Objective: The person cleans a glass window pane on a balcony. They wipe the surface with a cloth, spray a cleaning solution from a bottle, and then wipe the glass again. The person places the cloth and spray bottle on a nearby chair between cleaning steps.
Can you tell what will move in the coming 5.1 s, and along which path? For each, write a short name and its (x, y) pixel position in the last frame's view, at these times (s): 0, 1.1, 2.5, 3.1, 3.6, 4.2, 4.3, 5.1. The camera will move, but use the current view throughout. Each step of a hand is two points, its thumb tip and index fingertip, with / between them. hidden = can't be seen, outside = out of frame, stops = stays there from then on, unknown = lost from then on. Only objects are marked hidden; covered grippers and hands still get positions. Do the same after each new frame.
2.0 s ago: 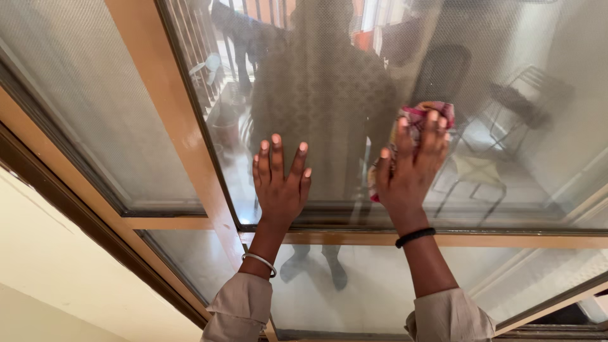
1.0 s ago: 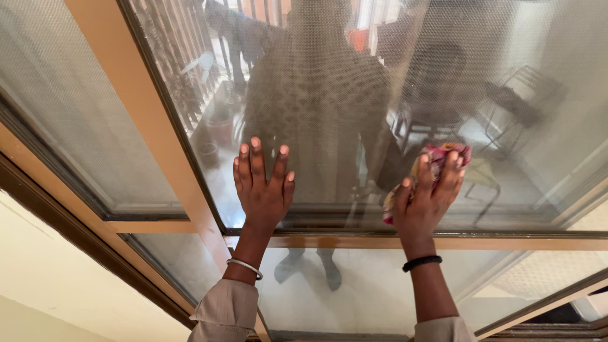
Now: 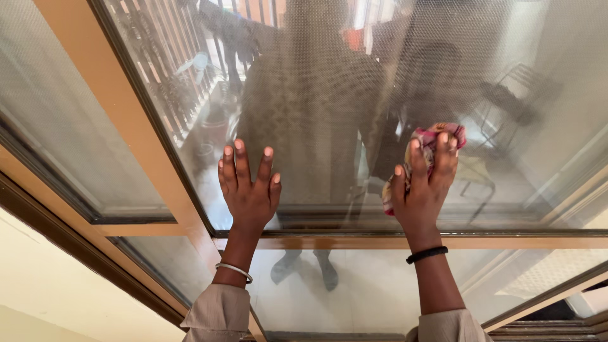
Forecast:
pink patterned cloth: (426, 157) (465, 145) (464, 164) (435, 162) (383, 179) (382, 147) (370, 153) (403, 180)
left hand: (276, 173)/(268, 148) (274, 172)/(266, 145) (268, 174)/(259, 148) (254, 177)/(244, 151) (260, 178)/(249, 153) (341, 196)/(334, 170) (338, 196)/(332, 170) (344, 191)/(343, 166)
right hand: (400, 165)/(414, 143) (436, 150)/(451, 125) (439, 173)/(445, 151) (410, 172)/(416, 149) (365, 192)/(360, 172) (359, 164)/(358, 141) (348, 173)/(346, 150) (384, 192)/(382, 171)

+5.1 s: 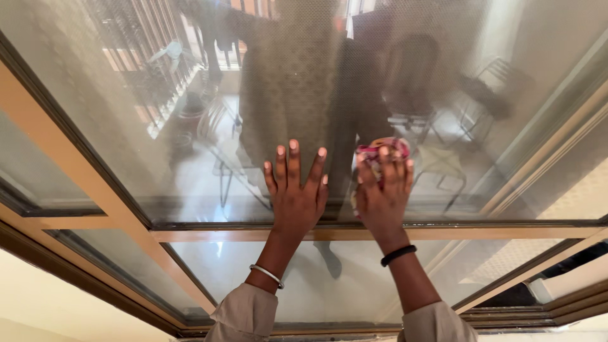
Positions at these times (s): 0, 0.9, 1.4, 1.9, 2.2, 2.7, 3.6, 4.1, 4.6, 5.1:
pink patterned cloth: (381, 164) (400, 131) (407, 140) (392, 146) (384, 150) (404, 139) (417, 140) (363, 173) (340, 194) (318, 208)
left hand: (325, 176)/(323, 151) (311, 172)/(310, 148) (309, 170)/(305, 146) (310, 170)/(305, 145) (314, 168)/(310, 143) (307, 165)/(301, 141) (306, 171)/(298, 145) (312, 186)/(307, 158) (287, 218)/(275, 189) (272, 241)/(256, 211)
right hand: (362, 177)/(361, 156) (374, 148)/(378, 121) (387, 154)/(389, 130) (371, 158)/(371, 136) (362, 164)/(362, 141) (384, 157)/(382, 135) (393, 153)/(396, 130) (351, 195)/(342, 169) (333, 214)/(319, 193) (315, 226)/(298, 206)

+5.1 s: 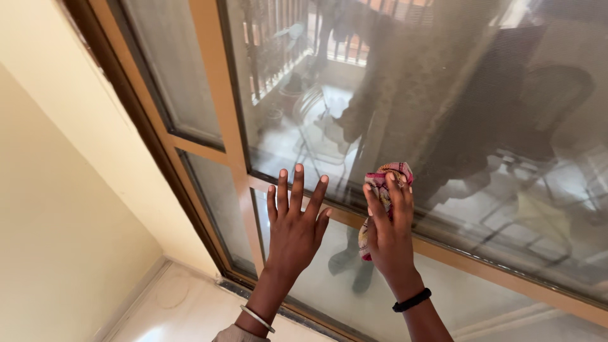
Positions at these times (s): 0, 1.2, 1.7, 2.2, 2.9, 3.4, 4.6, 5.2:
pink patterned cloth: (385, 197) (235, 226) (174, 260) (129, 290) outside outside outside outside
left hand: (329, 210)/(324, 176) (199, 265)/(171, 237) (138, 306)/(103, 280) outside/(31, 337) outside outside outside outside
right hand: (374, 212)/(366, 187) (235, 242)/(213, 224) (178, 275)/(147, 258) (135, 303)/(95, 293) outside outside outside outside

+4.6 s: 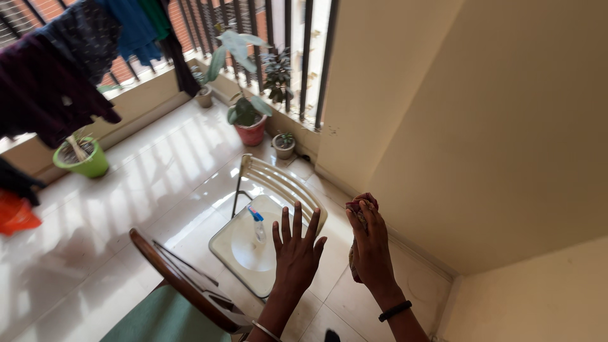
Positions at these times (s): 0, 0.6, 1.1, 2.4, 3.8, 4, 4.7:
pink patterned cloth: (360, 225) (333, 205) (314, 219) (289, 238) (282, 251) (282, 251) (285, 245)
left hand: (323, 239)/(316, 209) (306, 227)/(290, 203) (287, 243)/(268, 224) (276, 249)/(260, 236) (267, 255)/(253, 244) (267, 255)/(255, 245) (269, 239)/(253, 228)
right hand: (359, 236)/(350, 209) (335, 219)/(319, 195) (318, 232)/(300, 213) (292, 248)/(277, 232) (283, 261)/(273, 245) (281, 263)/(275, 247) (282, 244)/(280, 227)

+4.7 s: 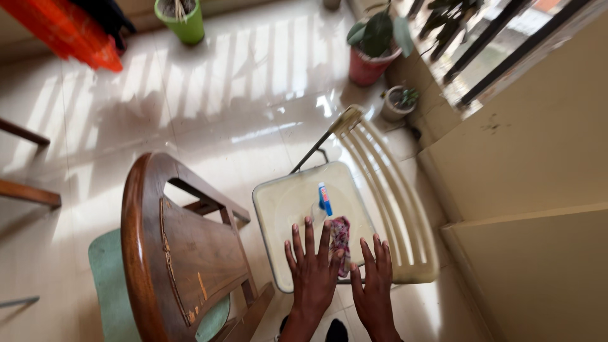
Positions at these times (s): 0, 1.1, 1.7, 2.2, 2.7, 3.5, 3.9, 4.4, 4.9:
left hand: (340, 251)/(326, 222) outside/(477, 292) outside outside outside unknown
right hand: (354, 267)/(364, 239) outside/(551, 327) outside outside outside unknown

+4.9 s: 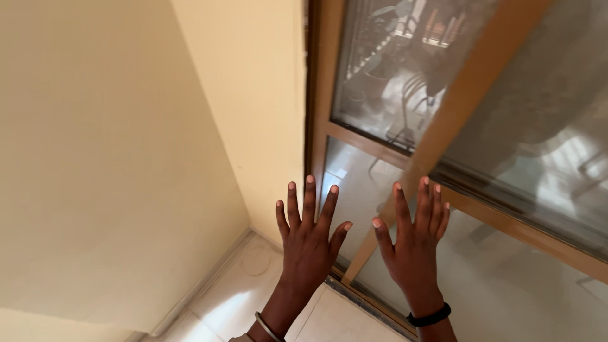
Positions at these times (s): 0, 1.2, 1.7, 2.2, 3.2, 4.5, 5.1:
left hand: (348, 223)/(332, 186) (531, 237)/(533, 196) (548, 231)/(564, 188) (578, 212)/(591, 168) outside outside outside
right hand: (376, 220)/(397, 185) (546, 243)/(591, 219) (565, 235)/outside (601, 222)/outside outside outside outside

